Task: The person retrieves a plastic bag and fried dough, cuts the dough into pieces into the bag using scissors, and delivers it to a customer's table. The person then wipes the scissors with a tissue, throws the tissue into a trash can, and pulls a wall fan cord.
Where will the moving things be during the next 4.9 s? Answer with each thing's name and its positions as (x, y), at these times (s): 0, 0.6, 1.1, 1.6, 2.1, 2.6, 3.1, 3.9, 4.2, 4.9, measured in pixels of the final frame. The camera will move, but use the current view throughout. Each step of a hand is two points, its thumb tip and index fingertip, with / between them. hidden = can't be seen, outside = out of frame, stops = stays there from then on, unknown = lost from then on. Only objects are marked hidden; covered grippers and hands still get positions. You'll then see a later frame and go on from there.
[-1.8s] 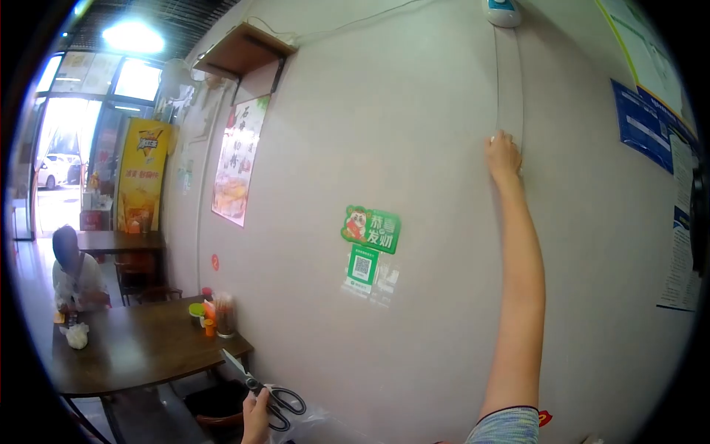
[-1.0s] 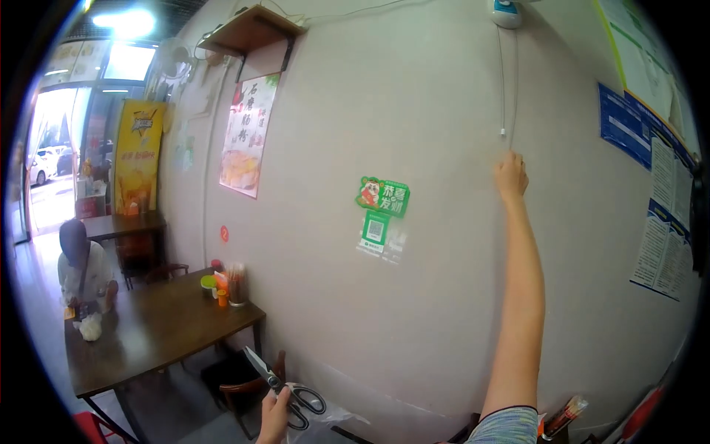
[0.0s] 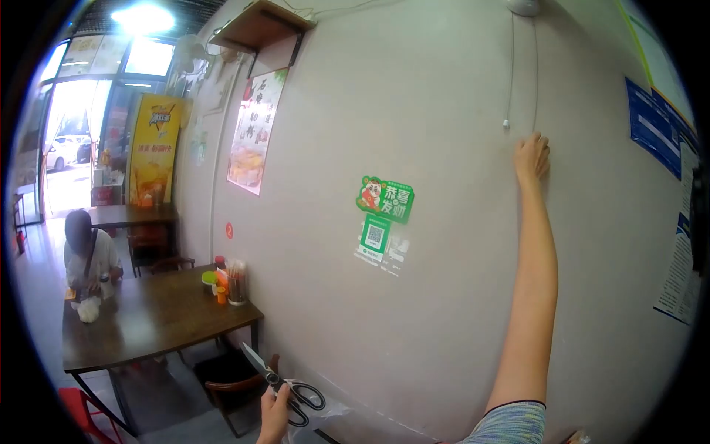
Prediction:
right hand: (522, 139)/(533, 139) (502, 119)/(504, 116) (503, 126)/(502, 125) (505, 125)/(505, 123) (506, 122)/(506, 119) (509, 121)/(509, 119) (508, 120)/(507, 118) stops

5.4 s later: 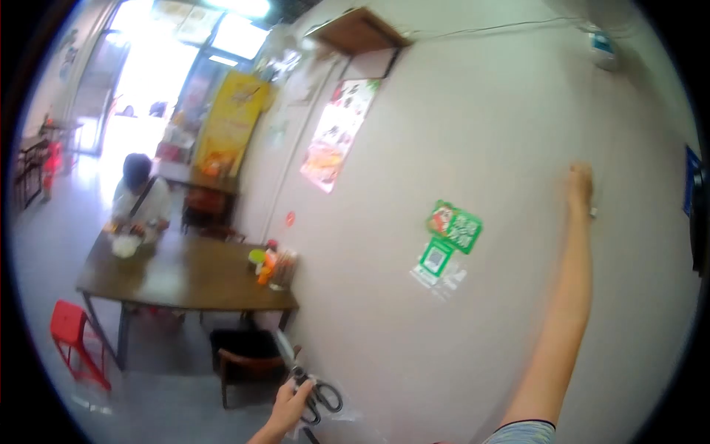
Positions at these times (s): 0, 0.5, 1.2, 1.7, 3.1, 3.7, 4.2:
right hand: (575, 172)/(574, 168) (573, 167)/(580, 167) (574, 165)/(582, 163) (574, 165)/(582, 164) (564, 168)/(570, 165) (561, 175)/(563, 168) (557, 173)/(564, 169)

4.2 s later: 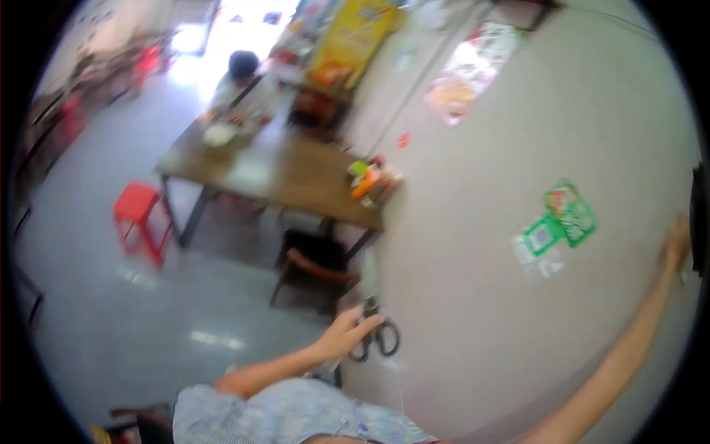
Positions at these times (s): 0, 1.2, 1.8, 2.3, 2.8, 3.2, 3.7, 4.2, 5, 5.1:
black-handled scissors with clear plastic bag: (369, 309) (60, 268) hidden (42, 121) (90, 77) (136, 52) (202, 38) (249, 36) (305, 41) (307, 41)
left hand: (379, 318)/(379, 322) (65, 269)/(71, 269) (30, 188)/(34, 188) (44, 121)/(47, 122) (91, 78)/(93, 80) (137, 52)/(139, 55) (202, 39)/(203, 41) (248, 36)/(250, 38) (305, 42)/(306, 43) (308, 42)/(308, 43)
right hand: (678, 217)/(684, 217) (107, 228)/(96, 217) (49, 174)/(46, 167) (56, 130)/(56, 125) (106, 75)/(107, 70) (147, 67)/(148, 65) (200, 63)/(202, 63) (255, 55)/(256, 55) (359, 50)/(360, 50) (365, 48)/(367, 48)

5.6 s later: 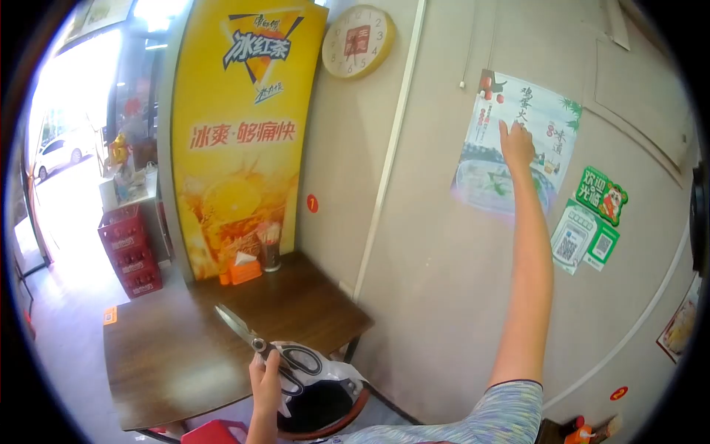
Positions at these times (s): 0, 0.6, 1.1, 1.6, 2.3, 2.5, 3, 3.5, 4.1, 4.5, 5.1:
black-handled scissors with clear plastic bag: (262, 346) (305, 309) (315, 311) (314, 312) (318, 313) (316, 314) (314, 316) (317, 318) (314, 318) (313, 320) (317, 324)
fan pull cord with white knob: (493, 42) (499, 46) (511, 45) (507, 44) (501, 39) (501, 38) (502, 36) stops
left hand: (273, 352)/(280, 348) (319, 313)/(322, 313) (327, 315)/(330, 316) (327, 316)/(330, 313) (330, 317)/(334, 316) (328, 318)/(333, 317) (327, 320)/(331, 319) (329, 321)/(333, 320) stops
right hand: (501, 123)/(512, 130) (487, 84)/(491, 84) (504, 91)/(504, 93) (504, 92)/(504, 94) (492, 92)/(499, 93) (493, 93)/(499, 93) (491, 92)/(500, 92) (495, 88)/(501, 92) stops

